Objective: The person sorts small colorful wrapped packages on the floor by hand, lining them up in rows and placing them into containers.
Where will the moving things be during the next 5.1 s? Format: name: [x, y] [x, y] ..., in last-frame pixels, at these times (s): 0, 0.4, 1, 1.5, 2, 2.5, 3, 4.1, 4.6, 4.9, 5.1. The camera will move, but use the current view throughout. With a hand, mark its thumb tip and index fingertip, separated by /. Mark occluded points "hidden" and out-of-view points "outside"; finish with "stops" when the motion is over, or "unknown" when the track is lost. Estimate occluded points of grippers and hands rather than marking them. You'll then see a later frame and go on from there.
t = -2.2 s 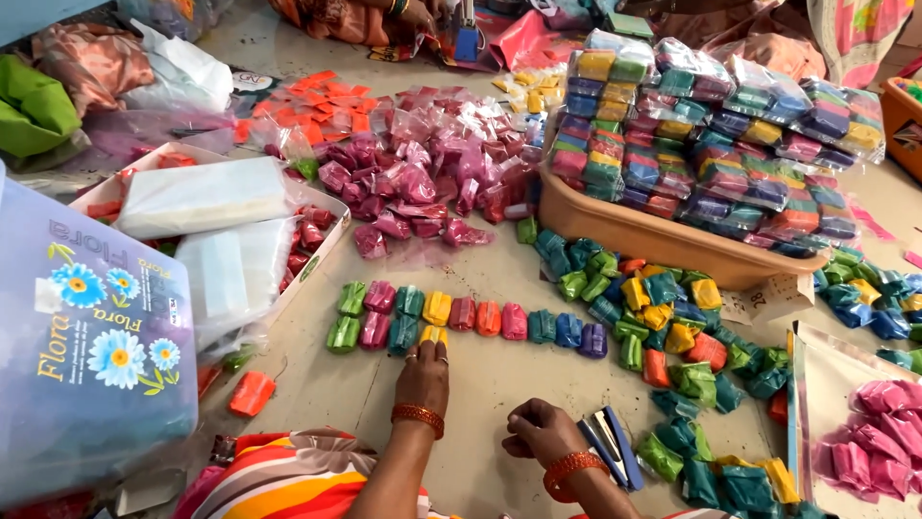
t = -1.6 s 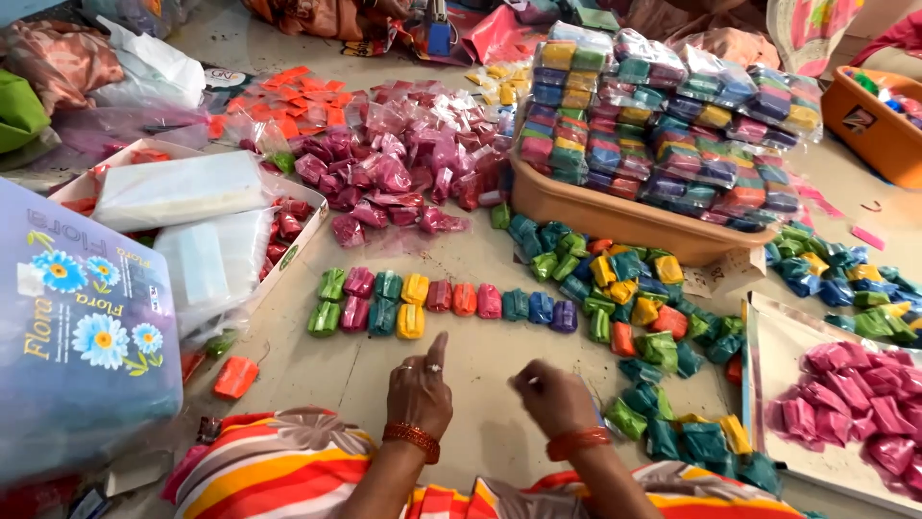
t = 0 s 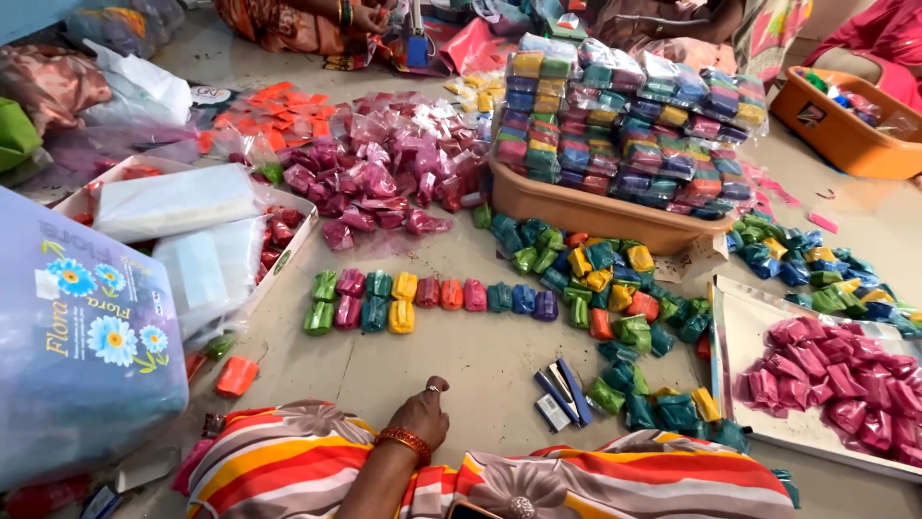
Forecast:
pink wrapped packet: hidden hidden [698, 447] [780, 480] [470, 376] [463, 377] [462, 384] [347, 342] stops
green wrapped packet: [605, 396] [605, 396] [605, 396] [605, 396] [605, 396] [605, 396] [605, 396] [605, 396] [575, 375] [557, 362] [544, 352]
left hand: [442, 412]/[441, 385] [442, 413]/[440, 384] [443, 405]/[439, 377] [452, 401]/[444, 382] [447, 365]/[468, 368] [460, 381]/[468, 370] [460, 382]/[459, 379] [343, 343]/[333, 348] [378, 355]/[358, 345] [443, 399]/[435, 388] [454, 391]/[459, 389]

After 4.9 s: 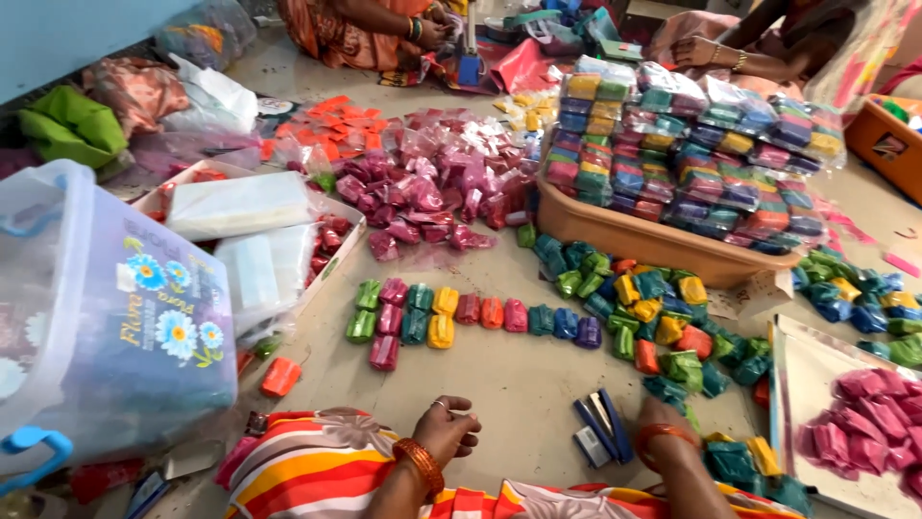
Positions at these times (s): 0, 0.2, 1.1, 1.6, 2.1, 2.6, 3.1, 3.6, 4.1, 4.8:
green wrapped packet: [597, 392] [584, 381] [504, 414] [501, 422] [502, 422] [492, 422] [505, 420] [346, 354] [362, 343] [354, 354]
teal wrapped packet: [665, 412] [665, 412] [665, 412] [665, 412] [665, 412] [665, 412] [665, 412] [665, 412] [665, 412] [607, 391]
left hand: [475, 418]/[467, 406] [487, 411]/[492, 409] [483, 414]/[484, 405] [486, 417]/[490, 414] [482, 420]/[495, 414] [493, 422]/[470, 421] [500, 446]/[520, 419] [352, 372]/[343, 358] [377, 360]/[332, 335] [494, 431]/[489, 409]
right hand: [644, 419]/[647, 407] [581, 394]/[587, 369] [512, 423]/[514, 398] [518, 422]/[517, 409] [522, 427]/[521, 418] [491, 485]/[503, 417] [535, 418]/[529, 405] [528, 421]/[527, 412] [529, 423]/[528, 414] [611, 410]/[615, 389]

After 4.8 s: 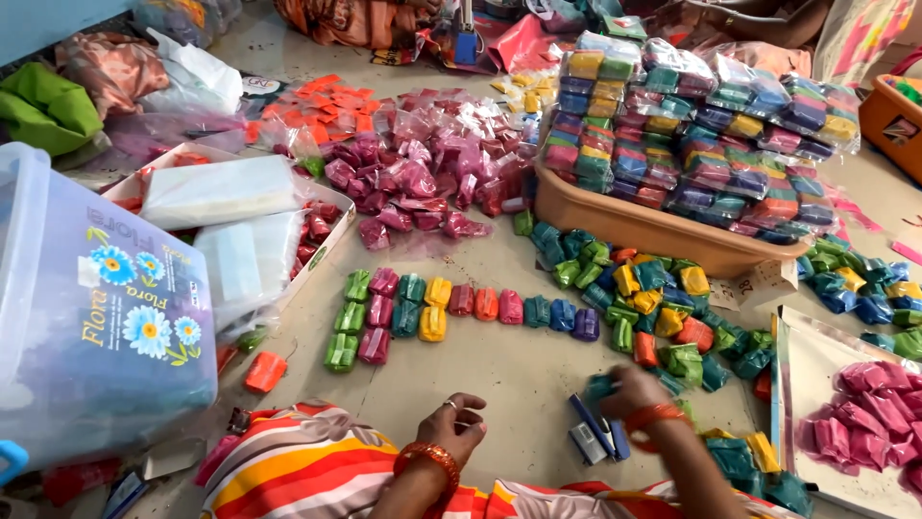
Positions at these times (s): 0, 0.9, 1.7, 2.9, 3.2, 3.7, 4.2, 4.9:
teal wrapped packet: [599, 386] [503, 432] [507, 408] [498, 429] [498, 429] [497, 432] [501, 425] [504, 417]
left hand: [484, 428]/[479, 405] [500, 433]/[491, 424] [497, 418]/[485, 402] [482, 431]/[477, 412] [493, 431]/[486, 419] [490, 424]/[482, 424] [491, 432]/[488, 417] [494, 417]/[496, 409]
right hand: [604, 406]/[608, 384] [514, 427]/[516, 427] [528, 411]/[533, 402] [520, 435]/[520, 422] [512, 429]/[511, 421] [513, 431]/[514, 426] [517, 425]/[515, 417] [515, 417]/[514, 405]

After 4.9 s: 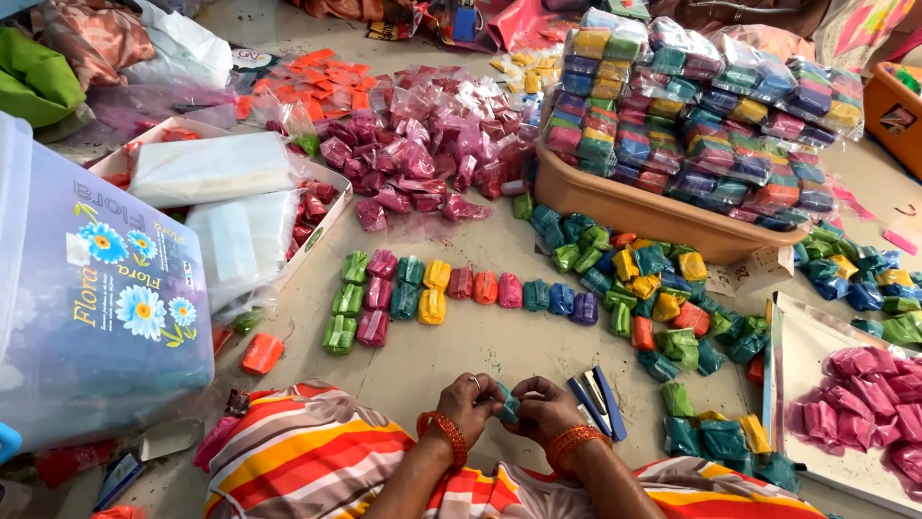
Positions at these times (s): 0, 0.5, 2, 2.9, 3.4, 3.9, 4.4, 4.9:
teal wrapped packet: [507, 405] [503, 411] [491, 388] [490, 392] [486, 404] [490, 411] stops
left hand: [497, 406]/[499, 397] [498, 394]/[489, 386] [478, 373]/[470, 372] [487, 392]/[480, 383] [482, 388]/[474, 400] [483, 396]/[465, 401] [485, 402]/[472, 391] [487, 409]/[480, 390]
right hand: [518, 405]/[517, 393] [527, 414]/[517, 396] [506, 398]/[512, 391] [508, 398]/[515, 389] [503, 395]/[507, 402] [498, 404]/[508, 414] [501, 408]/[512, 416] [498, 413]/[509, 417]

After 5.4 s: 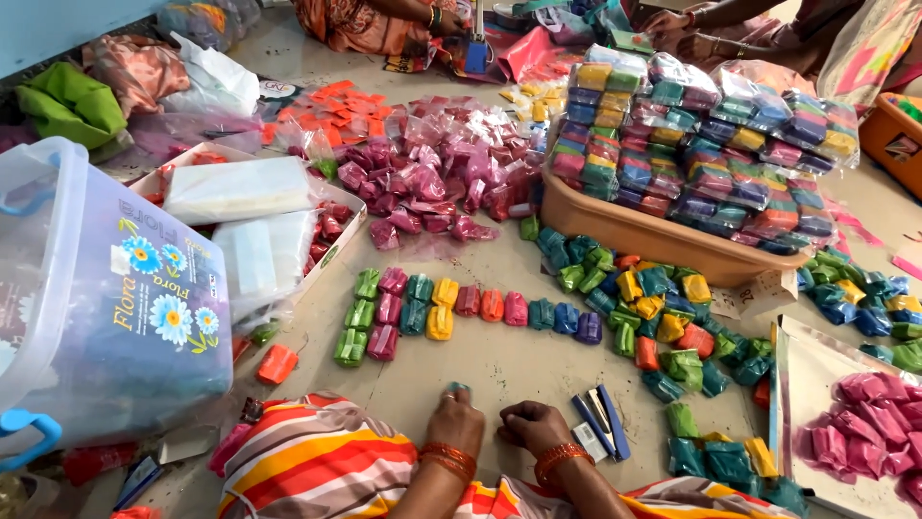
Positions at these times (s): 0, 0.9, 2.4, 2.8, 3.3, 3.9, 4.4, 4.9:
teal wrapped packet: [455, 389] [408, 343] stops
yellow wrapped packet: [761, 457] [761, 457] [508, 382] [507, 411] [507, 417] stops
left hand: [468, 417]/[464, 414] [429, 373]/[429, 337] [500, 399]/[492, 367] [487, 419]/[493, 397] [496, 419]/[485, 393] [491, 413]/[480, 396] [490, 414]/[487, 401] [505, 416]/[494, 405]
right hand: [510, 417]/[504, 413] [572, 397]/[561, 387] [529, 396]/[530, 379] [518, 412]/[520, 402] [520, 415]/[523, 410] [524, 420]/[529, 422] [519, 423]/[524, 422] [522, 412]/[526, 427]

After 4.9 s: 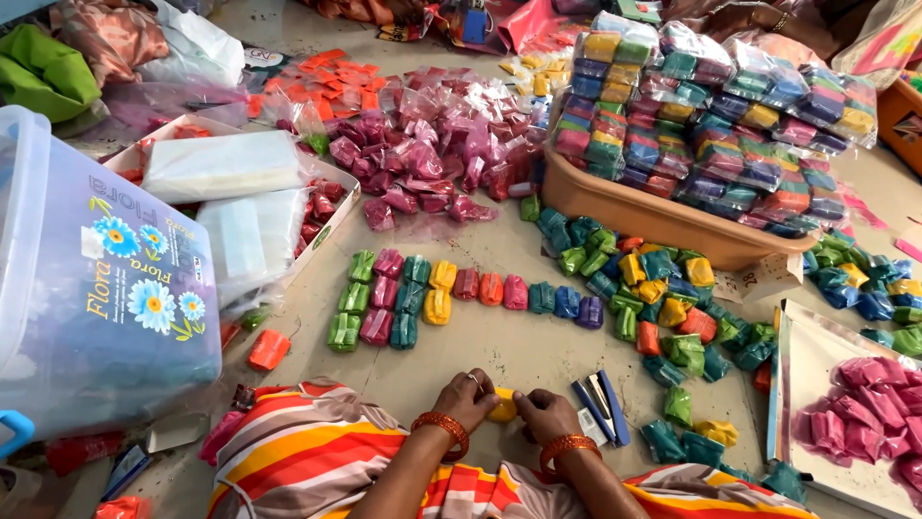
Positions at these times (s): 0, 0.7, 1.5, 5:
yellow wrapped packet: [503, 405] [498, 409] [446, 351] [433, 338]
left hand: [497, 400]/[487, 390] [493, 404]/[478, 399] [454, 382]/[449, 376] [467, 414]/[491, 377]

